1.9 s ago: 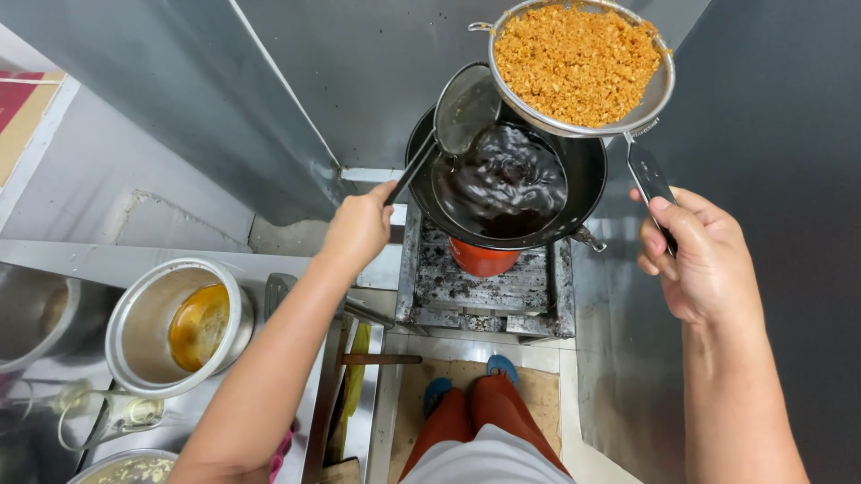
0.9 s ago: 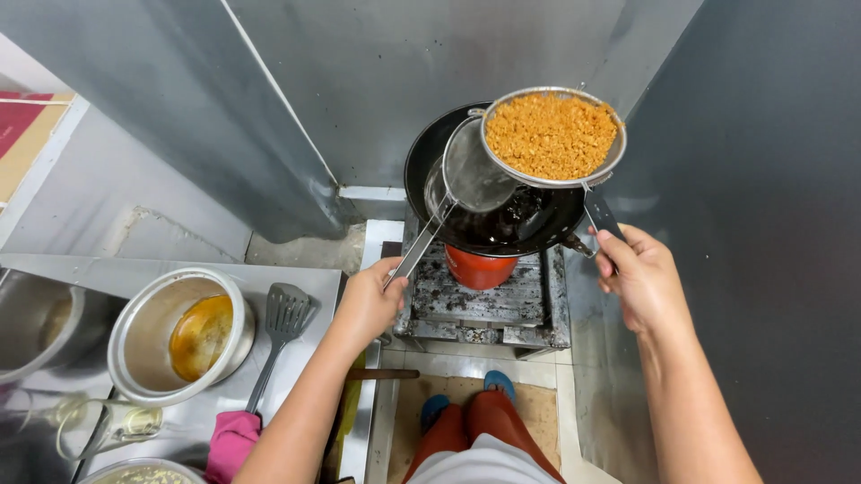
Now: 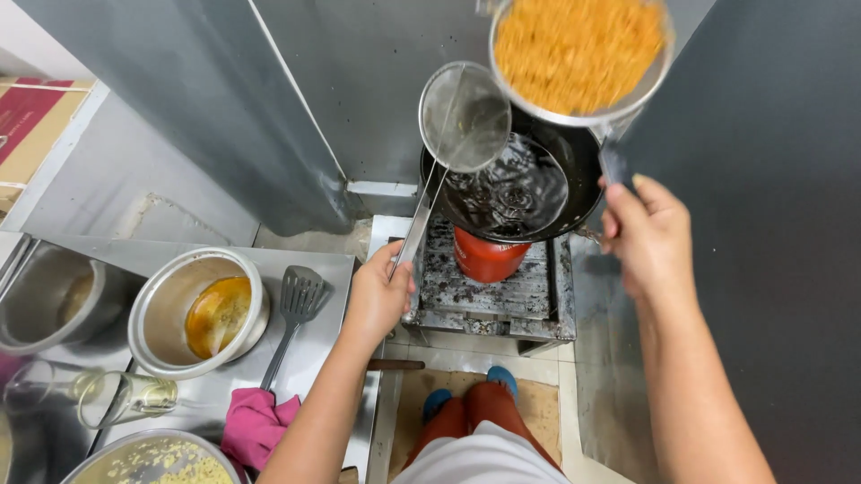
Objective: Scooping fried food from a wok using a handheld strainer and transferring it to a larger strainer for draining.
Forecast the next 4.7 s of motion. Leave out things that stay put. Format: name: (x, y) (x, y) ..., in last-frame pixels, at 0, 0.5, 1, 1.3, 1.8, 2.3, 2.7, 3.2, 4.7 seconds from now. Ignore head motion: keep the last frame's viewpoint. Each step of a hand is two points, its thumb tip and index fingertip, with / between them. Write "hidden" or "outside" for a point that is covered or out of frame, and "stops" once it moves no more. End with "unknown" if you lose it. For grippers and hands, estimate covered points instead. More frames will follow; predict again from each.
flat mesh skimmer with steel handle: (464, 117) (455, 137) (468, 150) (475, 163) (522, 188) (509, 67) (470, 98) (456, 137) (511, 152)
large black-handled strainer of fried food: (580, 51) (543, 140) (579, 89) (568, 121) (587, 101) (628, 44) (564, 108) (554, 125) (582, 100)
left hand: (407, 267)/(406, 249) (409, 275)/(406, 254) (373, 234)/(383, 210) (376, 212)/(384, 199) (405, 225)/(418, 219) (418, 238)/(420, 211) (406, 245)/(407, 224) (414, 275)/(413, 260) (455, 229)/(456, 217)
right hand: (609, 188)/(599, 187) (576, 228)/(570, 237) (617, 213)/(604, 216) (609, 229)/(599, 226) (635, 216)/(622, 226) (671, 192)/(648, 194) (614, 213)/(606, 209) (589, 225)/(579, 223) (623, 225)/(611, 216)

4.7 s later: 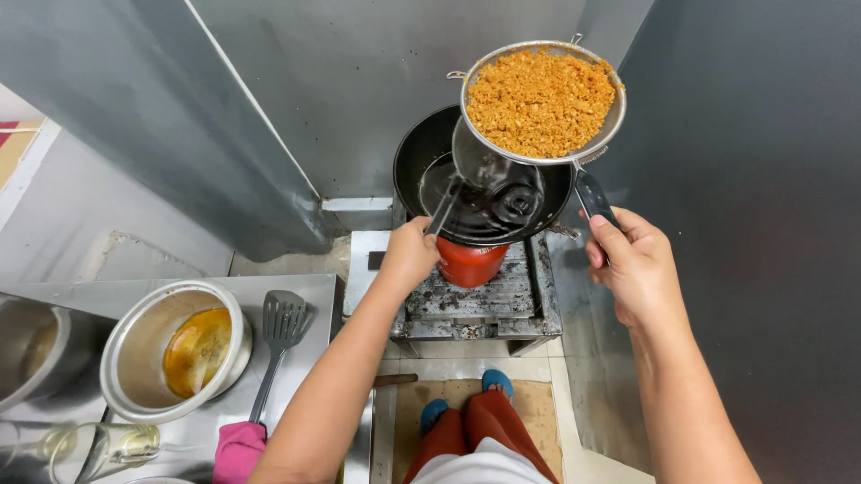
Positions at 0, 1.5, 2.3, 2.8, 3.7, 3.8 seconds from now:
flat mesh skimmer with steel handle: (480, 157) (432, 63) (416, 148) (390, 196) outside outside
large black-handled strainer of fried food: (542, 102) (575, 26) (491, 104) (496, 181) (126, 386) (114, 396)
left hand: (434, 237)/(433, 225) (391, 265)/(388, 236) (393, 292)/(387, 263) (390, 325)/(384, 299) outside outside
right hand: (594, 217)/(582, 211) (611, 176)/(600, 168) (557, 217)/(549, 219) (567, 220)/(555, 231) (256, 381)/(255, 386) (248, 392)/(248, 396)

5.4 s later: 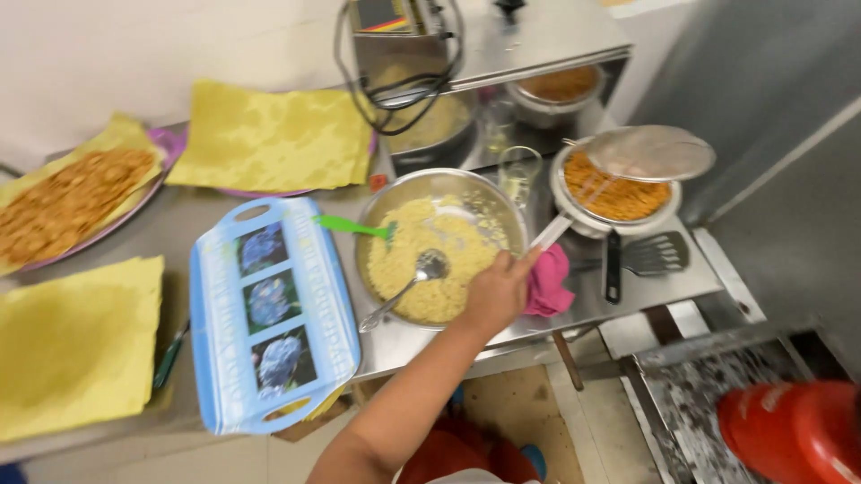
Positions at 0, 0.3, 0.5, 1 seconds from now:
flat mesh skimmer with steel handle: (648, 153) (633, 176) (652, 170) (415, 119)
left hand: (523, 277)/(541, 249) (526, 280)/(543, 254) (532, 285)/(550, 257) (367, 331)/(359, 297)

